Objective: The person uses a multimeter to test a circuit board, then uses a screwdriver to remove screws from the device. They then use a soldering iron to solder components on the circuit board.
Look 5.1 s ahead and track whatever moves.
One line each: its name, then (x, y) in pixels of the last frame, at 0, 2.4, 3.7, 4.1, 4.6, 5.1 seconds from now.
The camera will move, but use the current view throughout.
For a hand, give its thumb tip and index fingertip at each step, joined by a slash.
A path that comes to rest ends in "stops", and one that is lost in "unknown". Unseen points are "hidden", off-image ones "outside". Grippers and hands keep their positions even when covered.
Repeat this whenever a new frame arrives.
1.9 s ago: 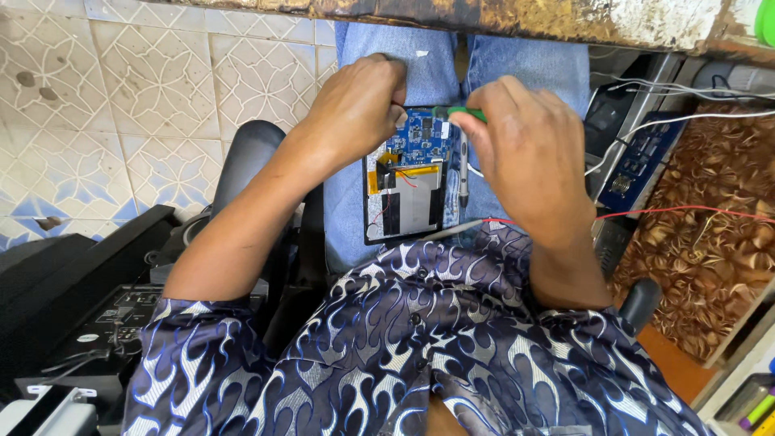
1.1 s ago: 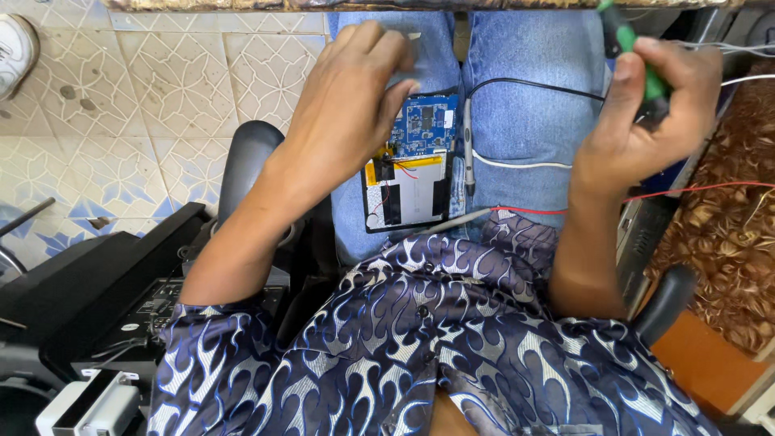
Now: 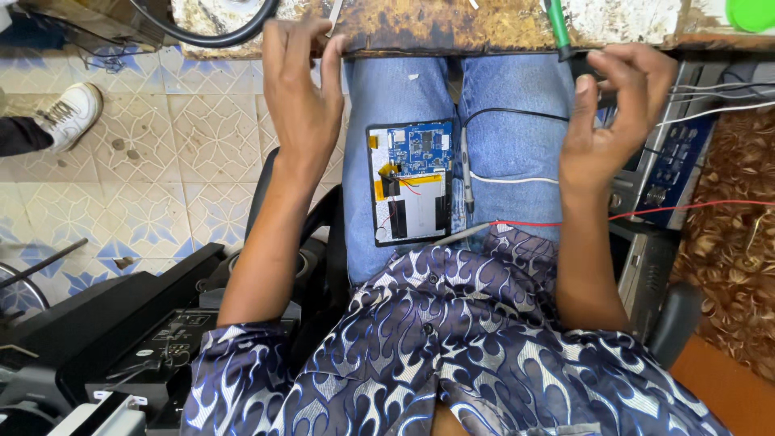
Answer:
soldering iron with clear and black handle: hidden outside (510, 129) (532, 134) (512, 134) (498, 128)
metal tweezers: (334, 15) (334, 21) (382, 142) (380, 154) (353, 173) (368, 180)
left hand: (336, 38)/(333, 28) (291, 52)/(295, 50) (378, 134)/(395, 143) (388, 154)/(397, 149) (358, 174)/(366, 165) (365, 194)/(371, 183)
right hand: (589, 76)/(588, 59) outside (458, 187)/(480, 163) (493, 182)/(510, 169) (484, 180)/(494, 167) (473, 174)/(482, 161)

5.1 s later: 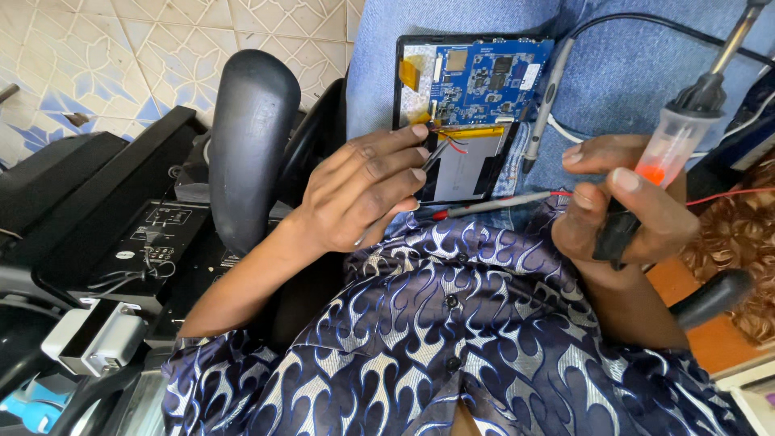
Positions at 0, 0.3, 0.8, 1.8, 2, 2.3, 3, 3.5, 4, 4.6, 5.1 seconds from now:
soldering iron with clear and black handle: (682, 128) (683, 126) (683, 127) (681, 132) (682, 133) (680, 140) (677, 146) (678, 151) (676, 151) (676, 157) (671, 170)
metal tweezers: (418, 173) (428, 167) (432, 164) (427, 168) (425, 168) (421, 171) stops
left hand: (414, 204)/(422, 175) (423, 207)/(428, 176) (429, 202)/(431, 175) (425, 200)/(427, 173) (420, 200)/(426, 173) (413, 196)/(421, 171) (416, 197)/(422, 171) (408, 193)/(418, 172) (416, 197)/(421, 171) (415, 193)/(421, 173) (406, 191)/(417, 173)
right hand: (594, 191)/(625, 185) (595, 195)/(625, 180) (596, 194)/(626, 183) (594, 200)/(619, 182) (593, 200)/(621, 187) (591, 207)/(624, 195) (586, 211)/(613, 192) (587, 213)/(612, 200) (585, 217)/(615, 203) (587, 218)/(610, 204) (579, 228)/(606, 217)

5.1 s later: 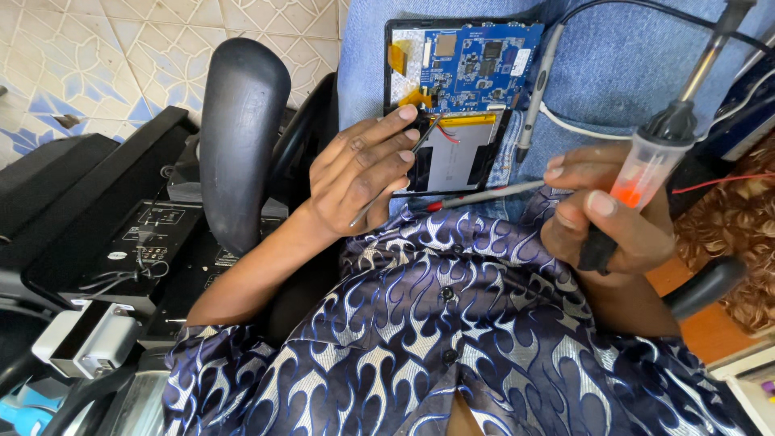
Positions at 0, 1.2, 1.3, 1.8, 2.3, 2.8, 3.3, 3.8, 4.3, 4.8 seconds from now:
soldering iron with clear and black handle: (660, 150) (586, 212) (578, 212) (543, 212) (523, 207) (518, 203) (514, 207) (512, 208) (519, 214) (522, 214)
metal tweezers: (406, 160) (376, 161) (375, 159) (372, 158) (372, 159) (371, 159) (371, 159) (371, 160) stops
left hand: (397, 179)/(408, 161) (380, 161)/(393, 145) (378, 161)/(392, 144) (377, 159)/(391, 143) (374, 160)/(391, 143) (374, 162)/(390, 146) (373, 162)/(390, 147) (373, 162)/(390, 144) (375, 164)/(392, 145) (374, 169)/(391, 150)
right hand: (571, 212)/(597, 199) (560, 268)/(598, 248) (561, 270)/(594, 249) (554, 258)/(565, 229) (534, 246)/(543, 226) (530, 240)/(538, 222) (525, 247)/(533, 229) (521, 245)/(524, 229) (528, 261)/(535, 235) (532, 261)/(539, 235)

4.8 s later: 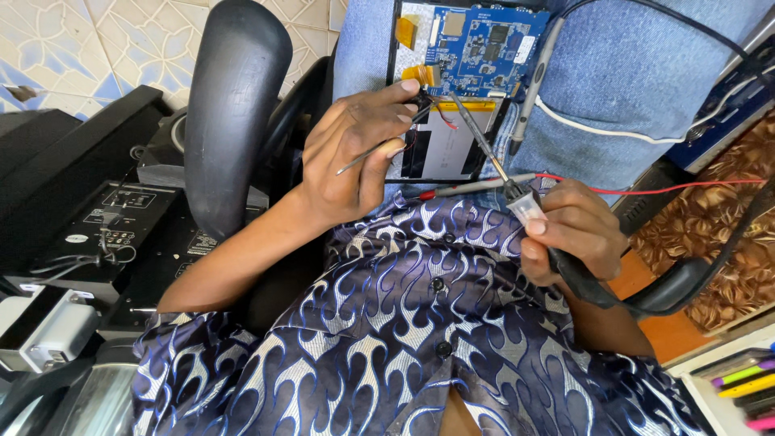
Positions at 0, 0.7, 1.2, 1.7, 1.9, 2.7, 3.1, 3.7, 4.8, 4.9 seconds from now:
metal tweezers: (385, 142) (415, 149) (427, 153) (430, 143) (431, 143) (430, 143) (429, 144) (426, 142) (416, 142) (416, 142)
left hand: (386, 145)/(403, 128) (419, 168)/(432, 139) (429, 173)/(439, 149) (434, 170)/(442, 145) (436, 171)/(443, 146) (430, 171)/(438, 148) (429, 172)/(441, 148) (427, 164)/(435, 142) (421, 151)/(429, 132) (418, 153)/(428, 133)

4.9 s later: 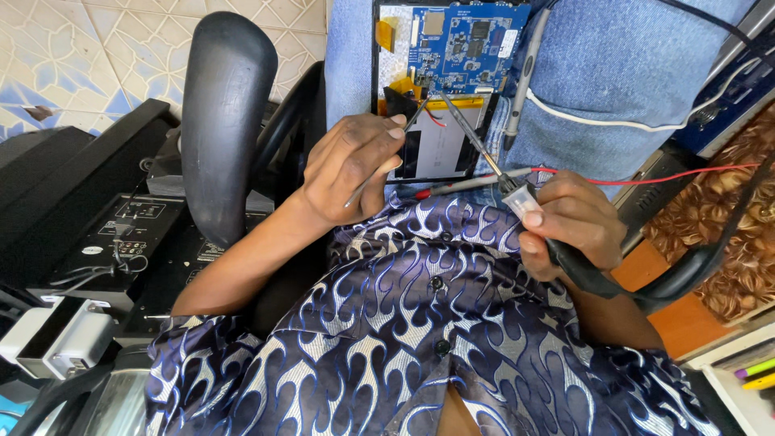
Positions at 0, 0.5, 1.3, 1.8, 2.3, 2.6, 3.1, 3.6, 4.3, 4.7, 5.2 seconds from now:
soldering iron with clear and black handle: (517, 197) (512, 198) (508, 195) (513, 199) (515, 199) (517, 198) (518, 199) (519, 199) (535, 210) (547, 221) (597, 231)
metal tweezers: (395, 143) (394, 143) (392, 144) (391, 144) (390, 144) (391, 144) (392, 143) (393, 144) (359, 181) (306, 197) (431, 130)
left hand: (396, 154)/(407, 133) (396, 156)/(407, 135) (396, 157)/(405, 135) (395, 158)/(406, 134) (397, 157)/(405, 134) (394, 156)/(405, 134) (395, 156)/(406, 134) (395, 157)/(406, 135) (376, 189)/(381, 161) (314, 203)/(336, 193) (408, 128)/(437, 105)
right hand: (524, 240)/(529, 219) (516, 238)/(521, 218) (516, 235)/(514, 216) (521, 238)/(521, 220) (519, 240)/(523, 219) (520, 240)/(526, 219) (522, 239)/(527, 219) (523, 239)/(525, 221) (535, 251)/(541, 232) (554, 265)/(558, 241) (600, 273)/(612, 249)

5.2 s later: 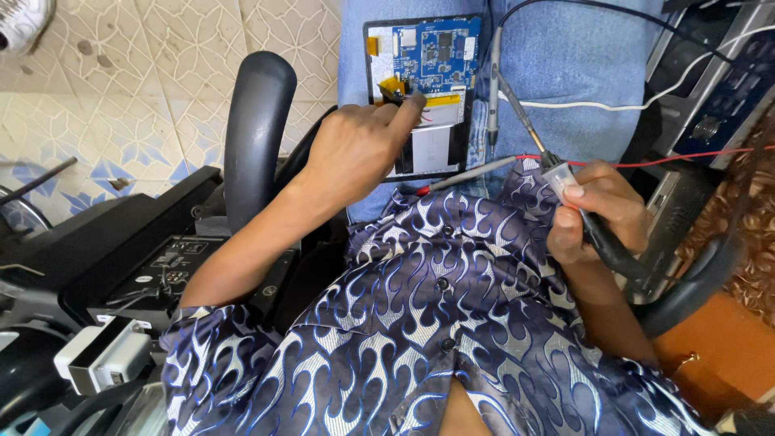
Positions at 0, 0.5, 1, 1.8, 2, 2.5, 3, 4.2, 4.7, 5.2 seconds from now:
soldering iron with clear and black handle: (557, 176) (555, 172) (568, 164) (502, 71) (499, 70) (509, 66) (514, 59) (509, 63) (511, 63) (559, 139)
metal tweezers: (412, 119) (416, 101) (414, 90) (412, 97) (410, 95) (404, 90) (406, 88) (413, 94) (412, 93) (411, 85)
left hand: (393, 120)/(413, 97) (407, 112)/(404, 101) (413, 104)/(408, 89) (394, 113)/(401, 96) (391, 114)/(395, 97) (400, 106)/(395, 94) (407, 100)/(405, 92) (405, 105)/(402, 97) (402, 103)/(399, 95) (399, 99)/(396, 91)
right hand: (566, 211)/(576, 192) (558, 211)/(562, 188) (565, 201)/(568, 174) (457, 130)/(463, 93) (457, 128)/(463, 91) (465, 117)/(473, 77) (471, 116)/(478, 72) (467, 121)/(476, 79) (469, 117)/(480, 81) (528, 180)/(545, 163)

